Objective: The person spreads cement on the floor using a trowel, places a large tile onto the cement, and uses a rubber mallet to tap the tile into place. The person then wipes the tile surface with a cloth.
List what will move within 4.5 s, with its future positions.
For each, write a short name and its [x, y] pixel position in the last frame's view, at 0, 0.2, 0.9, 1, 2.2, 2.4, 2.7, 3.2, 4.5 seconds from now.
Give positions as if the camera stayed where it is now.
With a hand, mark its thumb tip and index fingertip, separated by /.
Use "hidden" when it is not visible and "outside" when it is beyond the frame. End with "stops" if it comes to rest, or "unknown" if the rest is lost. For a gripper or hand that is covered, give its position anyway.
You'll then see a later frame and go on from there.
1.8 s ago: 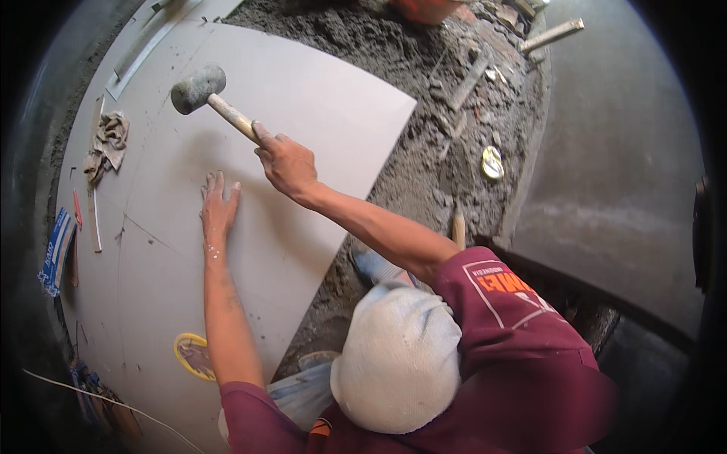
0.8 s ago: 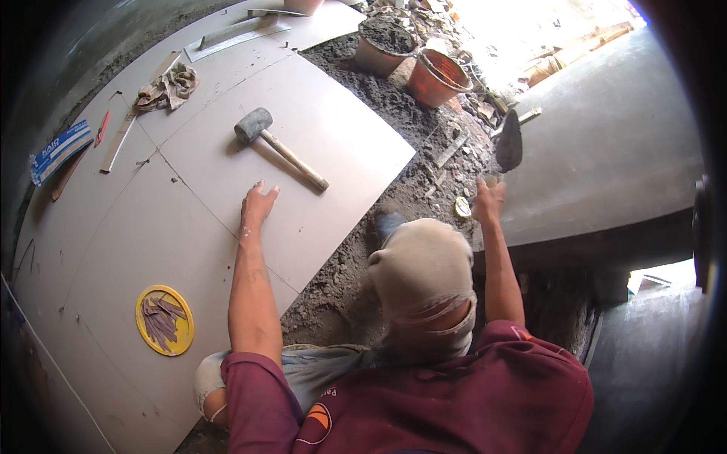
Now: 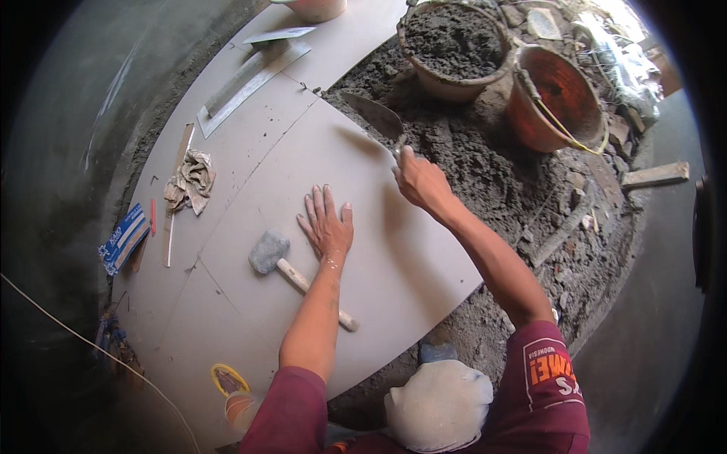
pointed cement trowel: [383, 121] [357, 103] [358, 87] [351, 85] [399, 129] [402, 141] [430, 123] [437, 173] [417, 127]
right hand: [399, 167]/[409, 157] [373, 147]/[382, 145] [373, 128]/[387, 127] [370, 128]/[379, 129] [421, 185]/[433, 184] [423, 200]/[434, 198] [442, 170]/[452, 167] [452, 232]/[464, 232] [444, 182]/[457, 179]

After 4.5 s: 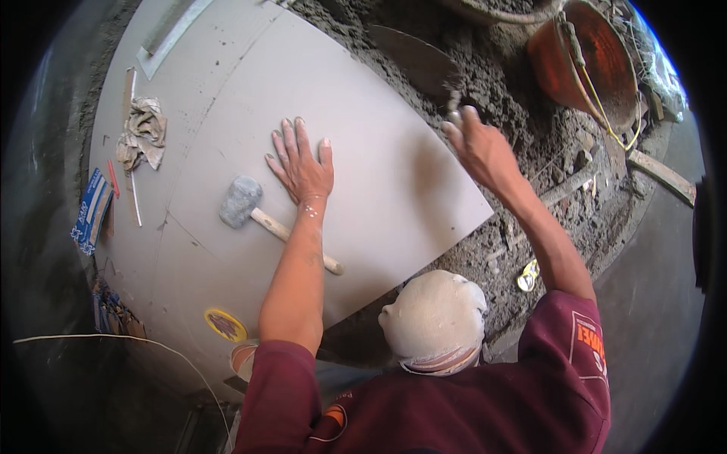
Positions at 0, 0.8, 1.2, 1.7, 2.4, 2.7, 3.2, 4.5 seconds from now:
rubber mallet with wooden handle: [262, 219] [262, 219] [262, 219] [265, 213] [316, 165] [270, 147] [226, 136] [211, 169]
pointed cement trowel: [429, 68] [420, 57] [518, 128] [509, 277] hidden hidden hidden hidden
right hand: [448, 124]/[462, 119] [435, 96]/[451, 94] [501, 196]/[510, 190] [502, 265]/[517, 262] [351, 219]/[358, 190] [327, 201]/[334, 153] [305, 185]/[297, 141] [291, 203]/[273, 162]

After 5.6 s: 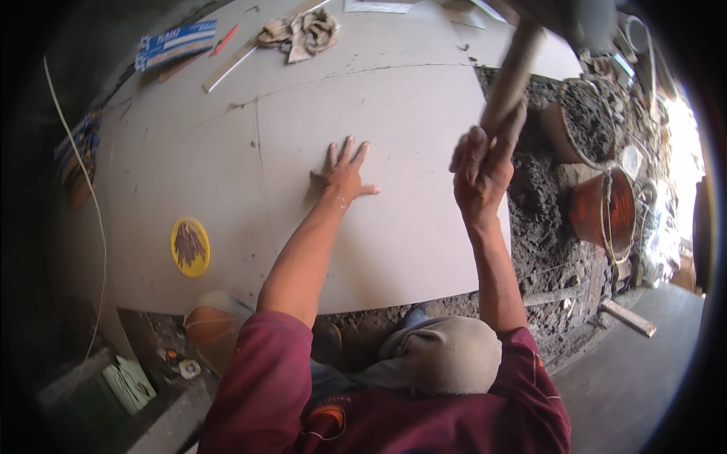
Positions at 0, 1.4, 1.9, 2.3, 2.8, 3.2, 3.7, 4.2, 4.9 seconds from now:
rubber mallet with wooden handle: [521, 51] [456, 87] [457, 116] [518, 147] [493, 202] [458, 195] [455, 94] [415, 83] [494, 125]
left hand: [377, 195]/[366, 146] [375, 189]/[365, 136] [376, 187]/[365, 134] [426, 121]/[415, 87] [470, 89]/[464, 66] [351, 112]/[333, 82] [280, 128]/[260, 97] [275, 130]/[258, 97] [404, 107]/[396, 68]
right hand: [471, 142]/[506, 115] [446, 160]/[472, 131] [450, 174]/[468, 143] [489, 205]/[516, 180] [480, 257]/[496, 242] [454, 254]/[469, 234] [435, 191]/[457, 159] [413, 168]/[427, 135] [466, 191]/[496, 160]

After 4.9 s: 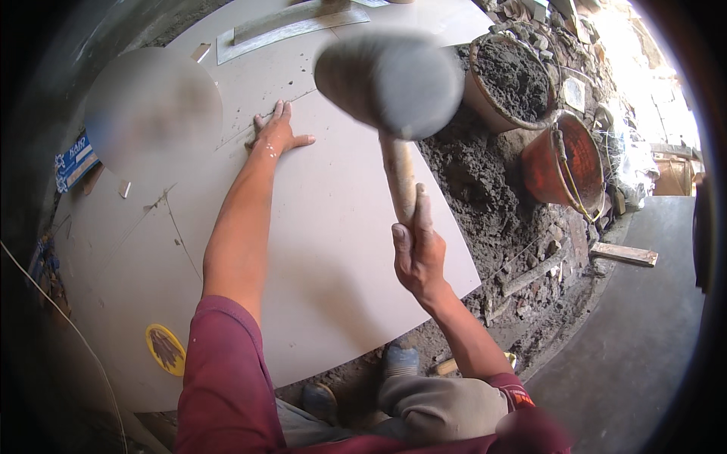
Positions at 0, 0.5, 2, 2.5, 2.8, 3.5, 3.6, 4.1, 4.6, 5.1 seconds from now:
rubber mallet with wooden handle: [394, 142] [371, 203] [403, 307] [360, 278] [322, 283] [369, 280] [350, 263] [428, 323] [363, 279] [346, 302]
left hand: [309, 143]/[288, 104] [297, 146]/[281, 109] [261, 354]/[256, 316] [265, 352]/[257, 313] [266, 355]/[256, 313] [291, 319]/[295, 266] [290, 318]/[293, 266] [263, 358]/[248, 317] stops
right hand: [387, 231]/[409, 185] [385, 258]/[396, 222] [395, 365]/[418, 332] [379, 342]/[390, 309] [358, 339]/[362, 310] [380, 328]/[394, 297] [374, 329]/[387, 296] [393, 375]/[422, 328] [373, 339]/[383, 308] [359, 343]/[361, 316]

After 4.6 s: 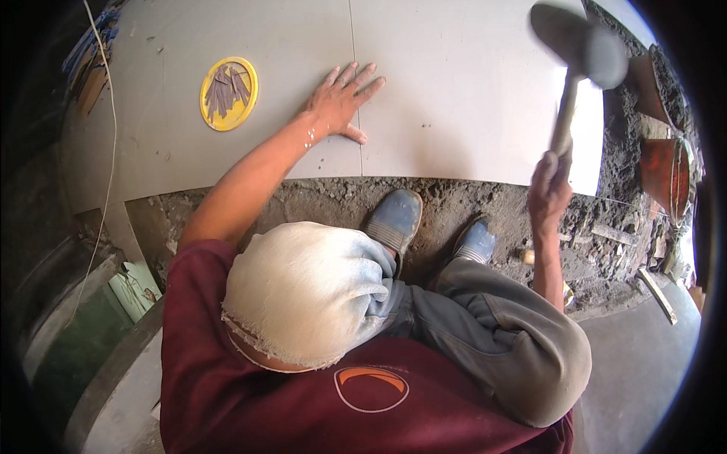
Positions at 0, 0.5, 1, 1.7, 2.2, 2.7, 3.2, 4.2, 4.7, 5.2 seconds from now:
rubber mallet with wooden handle: [570, 89] [545, 99] [540, 80] [544, 74] [536, 17] hidden hidden [595, 20] outside outside
left hand: [360, 140]/[381, 79] [360, 139]/[382, 79] [362, 173]/[380, 112] [360, 153]/[376, 92] [376, 57]/[361, 15] outside outside outside unknown
right hand: [544, 152]/[562, 130] [526, 149]/[544, 122] [530, 152]/[546, 128] [532, 159]/[552, 132] [542, 109]/[553, 82] [571, 42]/[580, 33] [558, 23]/[570, 10] [570, 88]/[591, 71] [557, 50]/[572, 34] [572, 62]/[593, 46]

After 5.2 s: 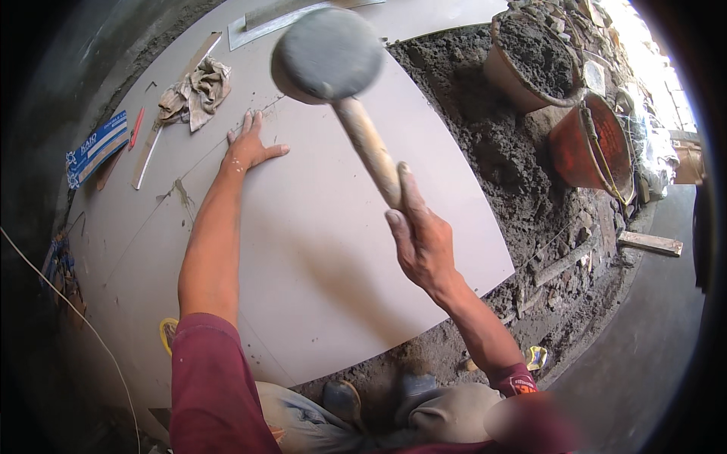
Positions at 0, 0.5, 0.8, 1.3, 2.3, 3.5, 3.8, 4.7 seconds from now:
rubber mallet with wooden handle: [351, 112] [355, 216] [328, 273] stops
crumpled dirty cloth: [195, 93] [195, 93] [195, 93] [195, 93] [208, 88] [314, 78] [233, 146] [200, 175]
right hand: [387, 221]/[401, 170] [407, 268]/[405, 239] [392, 258]/[389, 234] [362, 66]/[380, 48] [234, 87]/[236, 82] [310, 101]/[309, 73] [235, 169]/[221, 150] [206, 201]/[196, 186]

